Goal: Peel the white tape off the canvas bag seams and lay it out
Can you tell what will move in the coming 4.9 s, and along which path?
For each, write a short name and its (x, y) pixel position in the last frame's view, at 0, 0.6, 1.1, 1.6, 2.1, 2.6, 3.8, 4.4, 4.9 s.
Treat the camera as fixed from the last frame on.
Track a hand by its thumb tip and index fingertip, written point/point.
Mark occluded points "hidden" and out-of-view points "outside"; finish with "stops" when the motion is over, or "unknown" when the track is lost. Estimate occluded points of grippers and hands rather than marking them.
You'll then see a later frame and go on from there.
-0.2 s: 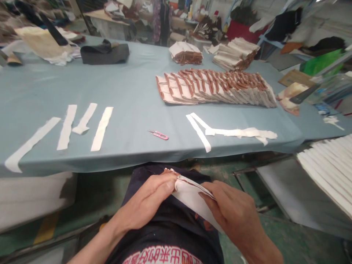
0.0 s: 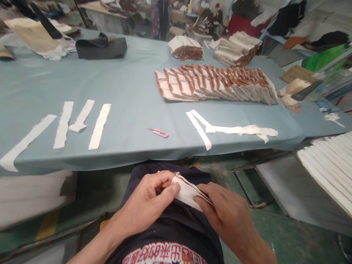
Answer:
cream canvas bag with brown lining: (187, 192) (179, 198) (184, 206) (183, 204) (174, 212) (171, 217) (168, 211) (168, 194) (168, 187)
left hand: (178, 186)/(176, 196) (176, 189)/(174, 203) (181, 194)/(176, 208) (184, 192)/(177, 204) (174, 190)/(169, 207) (165, 194)/(162, 205) (163, 184)/(154, 203) (171, 175)/(169, 191) unknown
right hand: (196, 194)/(196, 195) (176, 191)/(185, 196) (179, 194)/(189, 201) (182, 189)/(191, 200) (176, 195)/(175, 182) (168, 197)/(183, 200) (164, 192)/(173, 192) (168, 205)/(174, 196) (198, 130)/(201, 127)

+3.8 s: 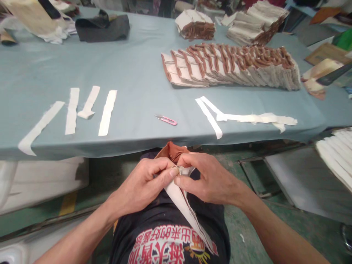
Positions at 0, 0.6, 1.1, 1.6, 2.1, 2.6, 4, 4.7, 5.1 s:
cream canvas bag with brown lining: (180, 196) (182, 177) (181, 169) (180, 161) (179, 153) (181, 172) (193, 196) (180, 192) (173, 191)
white tape strip: (210, 117) (210, 117) (208, 110) (191, 108) (188, 125) (199, 151) (192, 171) (185, 171) (177, 175)
left hand: (177, 169)/(167, 187) (184, 161)/(180, 177) unknown
right hand: (177, 178)/(187, 178) (180, 190)/(187, 182) (209, 117)/(212, 115) (194, 111)/(193, 115) (194, 128)/(190, 128) (200, 141)/(199, 162) (195, 161)/(191, 172) (189, 167)/(188, 180) (181, 170)/(180, 182)

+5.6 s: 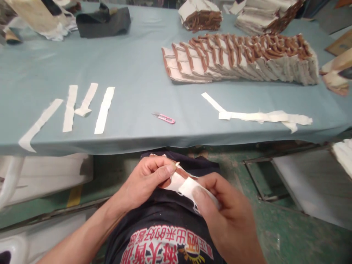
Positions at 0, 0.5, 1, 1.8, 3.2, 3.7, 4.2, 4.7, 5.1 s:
cream canvas bag with brown lining: (175, 181) (169, 184) (167, 185) (164, 177) (168, 194) (170, 198) (174, 197) (176, 212) (184, 216)
white tape strip: (190, 190) (182, 183) (180, 181) (175, 181) (172, 187) (173, 195) (182, 200) (187, 213) (194, 213)
left hand: (176, 166)/(166, 186) (177, 169)/(169, 186) (176, 170)/(167, 187) (164, 162)/(169, 180) (164, 179)/(160, 187) (169, 182)/(161, 191) (170, 184)/(169, 193) (177, 189)/(169, 190) (183, 189)/(174, 194)
right hand: (194, 186)/(196, 202) (186, 177)/(188, 187) (183, 175)/(186, 186) (177, 172)/(178, 182) (175, 181)/(181, 190) (169, 182)/(177, 187) (171, 177)/(180, 184) (178, 183)/(190, 186) (182, 180)/(182, 169)

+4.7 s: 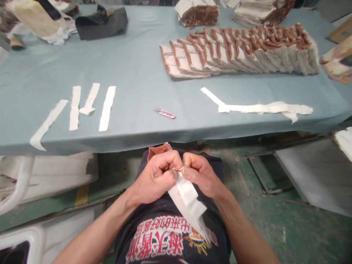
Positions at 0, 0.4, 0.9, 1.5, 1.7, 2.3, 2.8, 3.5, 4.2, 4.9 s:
cream canvas bag with brown lining: (179, 195) (186, 197) (183, 200) (180, 189) (179, 185) (177, 189) (174, 189) (187, 187) (195, 188) (188, 198)
white tape strip: (189, 196) (196, 194) (194, 194) (192, 190) (189, 187) (186, 192) (185, 200) (186, 198) (190, 199) (189, 246)
left hand: (179, 175)/(172, 176) (184, 173)/(176, 178) (180, 170)/(176, 177) (174, 163)/(178, 168) (174, 162)/(180, 169) (171, 170)/(182, 170) (175, 174)/(161, 182) (196, 168)/(174, 179) (199, 175)/(172, 177) (185, 228)/(164, 224)
right hand: (180, 168)/(191, 173) (184, 166)/(183, 157) (195, 166)/(197, 176) (188, 164)/(201, 172) (183, 163)/(196, 171) (184, 170)/(188, 173) (190, 178)/(189, 185) (195, 175)/(198, 185) (198, 173)/(201, 187) (200, 215)/(206, 200)

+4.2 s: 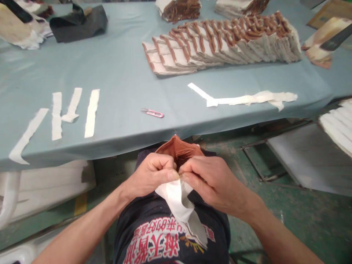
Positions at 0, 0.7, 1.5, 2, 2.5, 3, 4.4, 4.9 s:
cream canvas bag with brown lining: (183, 188) (174, 199) (196, 202) (186, 199) (178, 192) (175, 195) (159, 194) (156, 193)
white tape strip: (177, 199) (174, 249) (170, 187) (170, 187) (169, 186) (167, 188) (150, 189) (148, 190)
left hand: (183, 174)/(160, 179) (173, 230)/(148, 229) (183, 148)/(181, 154) (191, 158)/(186, 170) (188, 158)/(176, 173) (187, 159)/(172, 174) (174, 164)/(166, 170) (171, 168)/(164, 172)
right hand: (185, 172)/(189, 185) (182, 217)/(194, 198) (214, 151)/(228, 166) (198, 157)/(206, 161) (194, 160)/(197, 162) (195, 161)/(193, 163) (182, 161)/(185, 166) (180, 162)/(182, 168)

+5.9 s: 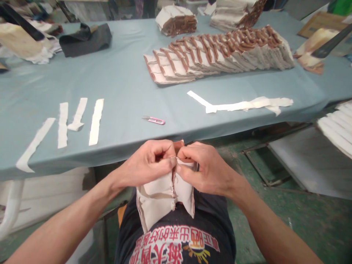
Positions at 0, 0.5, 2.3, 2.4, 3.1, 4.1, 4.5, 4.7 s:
cream canvas bag with brown lining: (165, 189) (188, 180) hidden (172, 143) (173, 165) (170, 194) (166, 186) (168, 190)
white tape strip: (157, 188) (174, 187) hidden hidden hidden hidden hidden hidden
white tape strip: (202, 101) (202, 101) (183, 86) (179, 85) (186, 116) (194, 154) (195, 165) (187, 157)
left hand: (175, 163)/(164, 167) (180, 158)/(173, 167) unknown
right hand: (180, 166)/(194, 170) (193, 162)/(205, 167) (183, 81)/(187, 84) (181, 80)/(186, 83) (201, 120)/(199, 125) (198, 159)/(203, 167) (214, 178)/(215, 188) (215, 167)/(214, 165)

